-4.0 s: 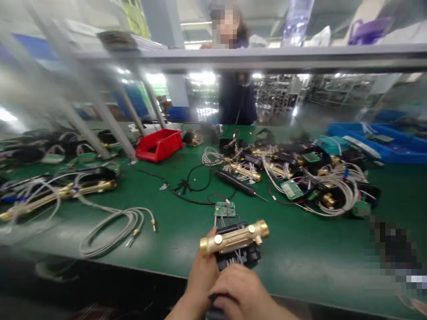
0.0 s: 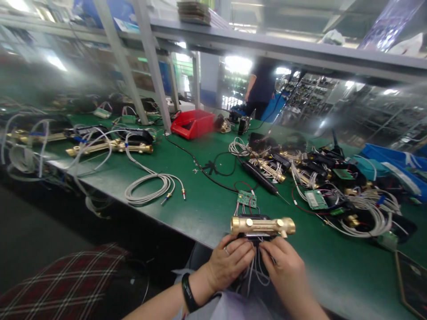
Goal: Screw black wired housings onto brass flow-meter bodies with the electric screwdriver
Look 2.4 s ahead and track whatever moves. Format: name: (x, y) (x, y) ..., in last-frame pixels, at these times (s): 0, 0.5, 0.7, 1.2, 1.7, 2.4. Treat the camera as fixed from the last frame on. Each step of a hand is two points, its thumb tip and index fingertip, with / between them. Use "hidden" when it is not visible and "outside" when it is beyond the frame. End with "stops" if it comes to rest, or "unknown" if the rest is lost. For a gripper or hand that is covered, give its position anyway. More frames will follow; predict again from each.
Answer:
black electric screwdriver: (260, 179) (260, 179) (260, 179) (260, 179) (256, 170) (332, 208)
left hand: (243, 256)/(256, 253) (246, 257)/(255, 252) (248, 257)/(257, 253) (251, 255)/(261, 250) (253, 249)/(259, 248) (250, 256)/(262, 250)
right hand: (264, 248)/(259, 248) (261, 250)/(255, 247) (263, 255)/(256, 247) (288, 221)/(281, 211) (254, 165)/(258, 167) (294, 208)/(299, 192)

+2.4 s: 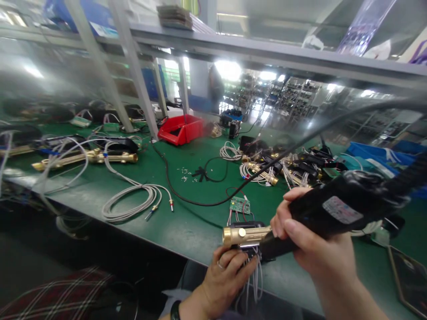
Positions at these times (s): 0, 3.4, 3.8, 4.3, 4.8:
black electric screwdriver: (327, 212) (356, 227) (410, 241) (356, 233) (290, 218)
left hand: (245, 269)/(258, 262) (234, 263)/(218, 250) (239, 271)/(224, 257) (241, 273)/(231, 264) (237, 269)/(244, 256)
right hand: (286, 218)/(290, 198) (357, 260)/(337, 213) (383, 267)/(370, 222) (324, 252)/(319, 218) (267, 233)/(271, 207)

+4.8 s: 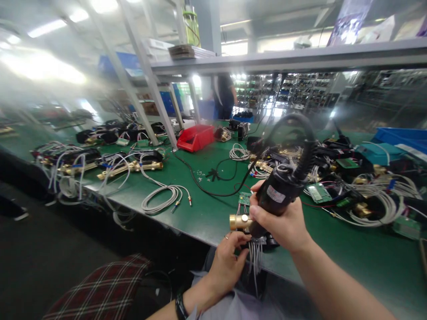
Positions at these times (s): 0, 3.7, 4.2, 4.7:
brass flow meter with black wired housing: (247, 225) (165, 156) stops
black electric screwdriver: (274, 199) (285, 191) (260, 193) (267, 186)
brass flow meter with black wired housing: (332, 196) (332, 196) (335, 192) (320, 197)
right hand: (250, 208)/(254, 191) (293, 207)/(299, 199) (317, 176)/(316, 181) (323, 176)/(326, 177)

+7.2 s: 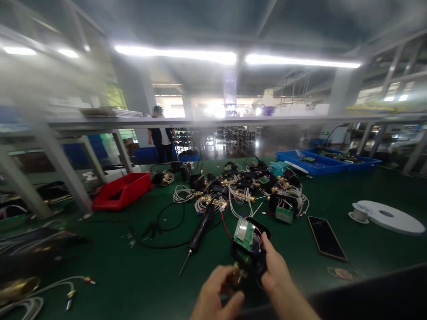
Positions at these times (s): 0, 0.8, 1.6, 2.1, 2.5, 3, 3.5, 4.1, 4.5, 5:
brass flow meter with black wired housing: (249, 253) (235, 263) (233, 252) (233, 254) (232, 261) (235, 262) (232, 281) (222, 288) (229, 285) (234, 261)
left hand: (249, 300)/(245, 276) (233, 282)/(215, 239) (237, 269)/(220, 229) (237, 275)/(224, 237) (237, 287)/(231, 249) (225, 261)/(226, 250) (217, 281)/(212, 254) (223, 304)/(216, 267) (226, 281)/(218, 249) (227, 246)/(232, 250)
right hand: (260, 232)/(254, 236) (231, 237)/(232, 231) (229, 226)/(227, 221) (223, 224)/(221, 220) (219, 225)/(215, 223) (224, 208)/(224, 202) (236, 238)/(238, 247) (233, 266)/(233, 276) (256, 259)/(259, 242) (246, 254)/(242, 243)

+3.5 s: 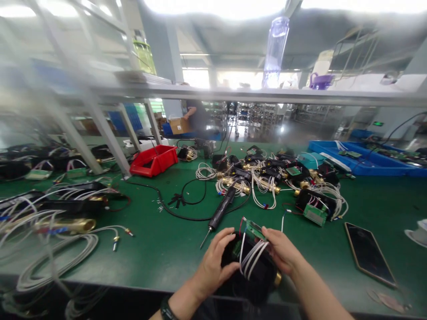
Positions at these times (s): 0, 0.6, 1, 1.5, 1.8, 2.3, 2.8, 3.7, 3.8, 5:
brass flow meter with black wired housing: (252, 268) (242, 274) (252, 278) (254, 249) (247, 250) (262, 250) stops
left hand: (238, 266)/(235, 239) (243, 289)/(239, 254) (251, 273)/(244, 238) (249, 234)/(254, 238) (225, 267)/(226, 235) (258, 276)/(243, 239) (257, 280)/(242, 240) (258, 277)/(243, 238) stops
right hand: (260, 228)/(261, 237) (257, 257)/(254, 265) (285, 258)/(287, 239) (271, 248)/(267, 236) (263, 246)/(260, 232) (271, 287)/(263, 272) (269, 269)/(267, 277) (264, 285)/(262, 284) (264, 286)/(263, 288) (271, 302)/(262, 282)

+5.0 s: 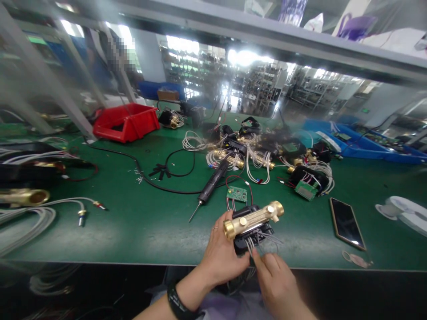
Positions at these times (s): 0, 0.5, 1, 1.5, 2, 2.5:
right hand: (260, 269)/(251, 253) (256, 271)/(246, 261) (269, 245)/(256, 232) (271, 236)/(269, 233) (266, 241)/(264, 242) (261, 242)/(259, 247)

